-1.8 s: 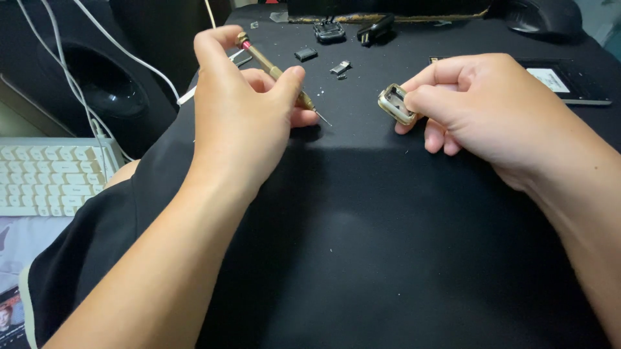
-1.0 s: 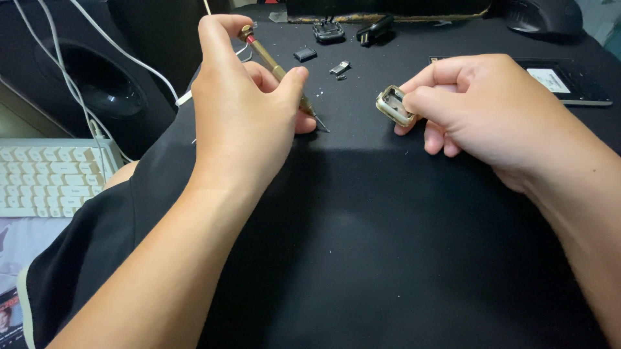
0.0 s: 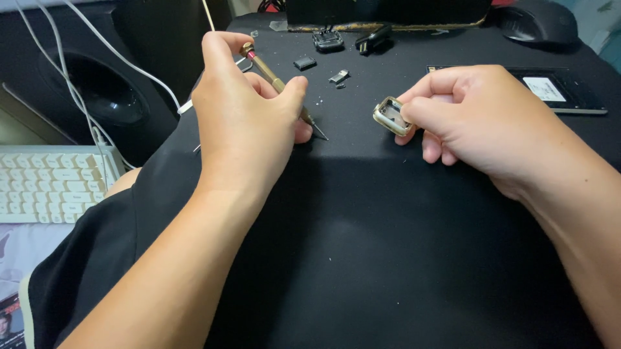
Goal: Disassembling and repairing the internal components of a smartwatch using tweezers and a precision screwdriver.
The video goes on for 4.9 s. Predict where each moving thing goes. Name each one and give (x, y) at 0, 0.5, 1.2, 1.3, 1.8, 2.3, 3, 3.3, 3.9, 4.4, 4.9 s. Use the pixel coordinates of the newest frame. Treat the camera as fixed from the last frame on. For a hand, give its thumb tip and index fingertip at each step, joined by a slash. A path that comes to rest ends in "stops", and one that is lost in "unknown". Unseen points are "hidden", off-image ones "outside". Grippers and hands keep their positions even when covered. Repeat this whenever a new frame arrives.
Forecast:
brass screwdriver with red band: (278, 84) (275, 84) (272, 84) (272, 83) (272, 83) (274, 61) (355, 64) (355, 65) (368, 71) (376, 105) (370, 101)
gold smartwatch case: (392, 116) (392, 116) (392, 115) (392, 116) (392, 115) (391, 110) (392, 108) (392, 109) (395, 109) (395, 103) (397, 109)
left hand: (297, 83)/(256, 49) (294, 78)/(252, 48) (288, 85)/(242, 43) (288, 85)/(241, 41) (288, 85)/(241, 38) (290, 49)/(238, 27) (370, 70)/(359, 25) (370, 73)/(359, 25) (380, 84)/(378, 41) (372, 110)/(390, 88) (374, 109)/(394, 53)

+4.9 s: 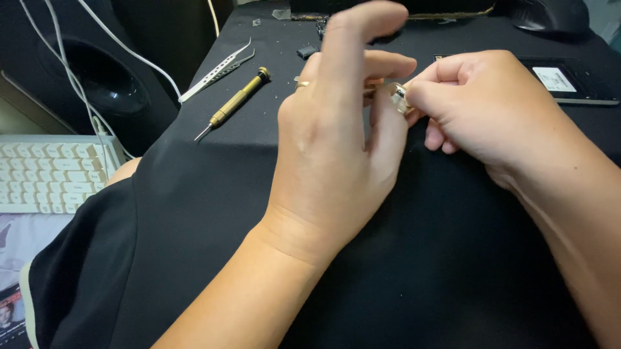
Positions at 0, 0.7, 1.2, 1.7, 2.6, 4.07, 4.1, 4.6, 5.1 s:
brass screwdriver with red band: (372, 85) (306, 69) (267, 60) (267, 71) (327, 76) stops
gold smartwatch case: (400, 98) (401, 103) (386, 112) stops
left hand: (377, 95)/(398, 34) (377, 95)/(405, 57) (252, 45)/(244, 14) (254, 58)/(250, 32) (317, 47)/(312, 39) (318, 49)/(314, 44) (317, 49)/(314, 44) (319, 49)/(315, 44) (314, 50)/(310, 43)
right hand: (419, 102)/(407, 115) (423, 101)/(405, 114) (417, 111)/(397, 117) (417, 109)/(393, 114) (394, 103)/(394, 90) (393, 105)/(396, 109) (393, 105)/(396, 109) (393, 107)/(395, 109) (395, 119)/(405, 78)

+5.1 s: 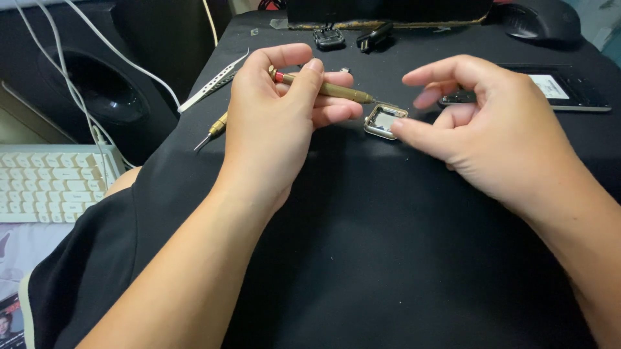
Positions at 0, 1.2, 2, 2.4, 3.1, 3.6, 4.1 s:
brass screwdriver with red band: (326, 88) (354, 88) hidden hidden hidden hidden hidden
gold smartwatch case: (385, 121) (392, 117) (400, 118) (400, 117) (386, 123) (402, 118) (401, 118)
left hand: (314, 63)/(311, 55) (365, 76)/(363, 68) (388, 79)/(397, 73) (374, 97)/(412, 80) (395, 106)/(421, 78) (381, 125)/(433, 73) (380, 114)/(428, 72)
right hand: (395, 128)/(404, 88) (386, 132)/(408, 93) (392, 131)/(409, 98) (386, 129)/(409, 96) (404, 132)/(409, 100) (409, 137)/(414, 100) (398, 130)/(413, 102)

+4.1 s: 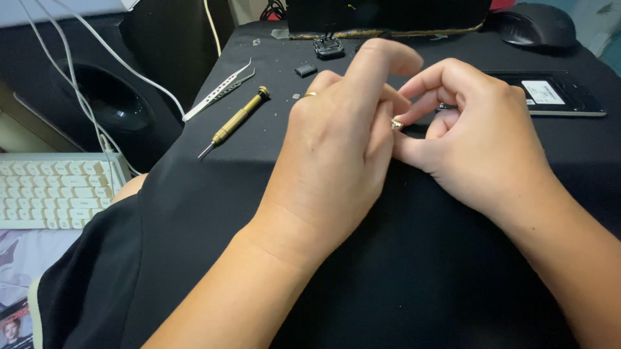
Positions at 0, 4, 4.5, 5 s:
gold smartwatch case: (396, 125) (372, 124) stops
gold screwdriver with black band: (236, 120) (236, 120) (256, 86) hidden
left hand: (372, 122)/(417, 83) (326, 99)/(300, 54) (285, 113)/(288, 65) (265, 116)/(278, 60)

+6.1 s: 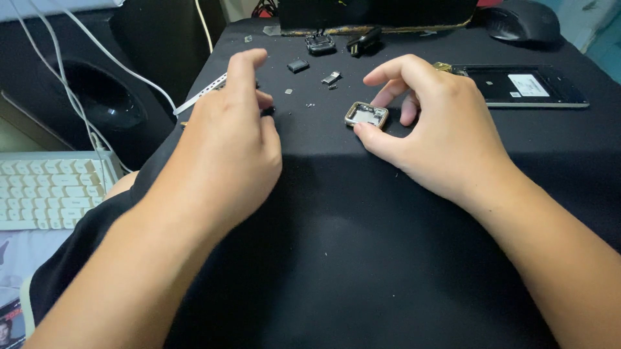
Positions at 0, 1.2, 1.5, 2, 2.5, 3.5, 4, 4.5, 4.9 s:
gold smartwatch case: (366, 116) (365, 119) (364, 120) (357, 121) (362, 122) (371, 123) stops
small silver and black watch module: (331, 78) (331, 78) (331, 78) (331, 78) (331, 78) hidden hidden (290, 80) (224, 49)
left hand: (261, 119)/(265, 56) (289, 138)/(288, 70) (303, 122)/(301, 79) (287, 115)/(297, 95) (276, 103)/(296, 96) (331, 54)/(320, 67) (329, 119)/(320, 122) (288, 85)/(286, 82) (214, 50)/(218, 42)
right hand: (359, 128)/(368, 88) (358, 130)/(363, 90) (357, 129)/(360, 93) (362, 117)/(356, 120) (365, 129)/(366, 91) (378, 140)/(362, 86) (367, 150)/(358, 89) (369, 149)/(360, 94) (367, 146)/(362, 97)

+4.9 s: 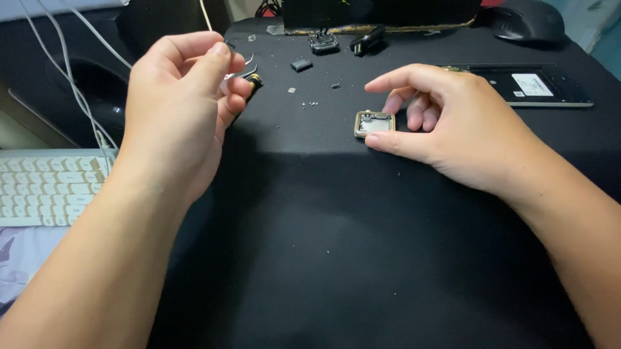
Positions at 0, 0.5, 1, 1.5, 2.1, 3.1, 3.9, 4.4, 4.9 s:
small silver and black watch module: (229, 47) hidden hidden hidden (311, 104) (313, 106) (314, 108) (294, 76) hidden
left hand: (219, 48)/(223, 40) (269, 124)/(281, 126) (287, 88)/(285, 105) (279, 43)/(295, 54) (303, 104)/(312, 89) (305, 112)/(321, 96) (308, 110)/(324, 97) (285, 72)/(299, 76) (362, 131)/(348, 88)
right hand: (371, 144)/(366, 95) (372, 144)/(366, 98) (374, 144)/(369, 98) (374, 140)/(369, 94) (367, 145)/(369, 94) (371, 142)/(369, 90) (380, 136)/(365, 89) (376, 141)/(370, 96) (377, 125)/(376, 92)

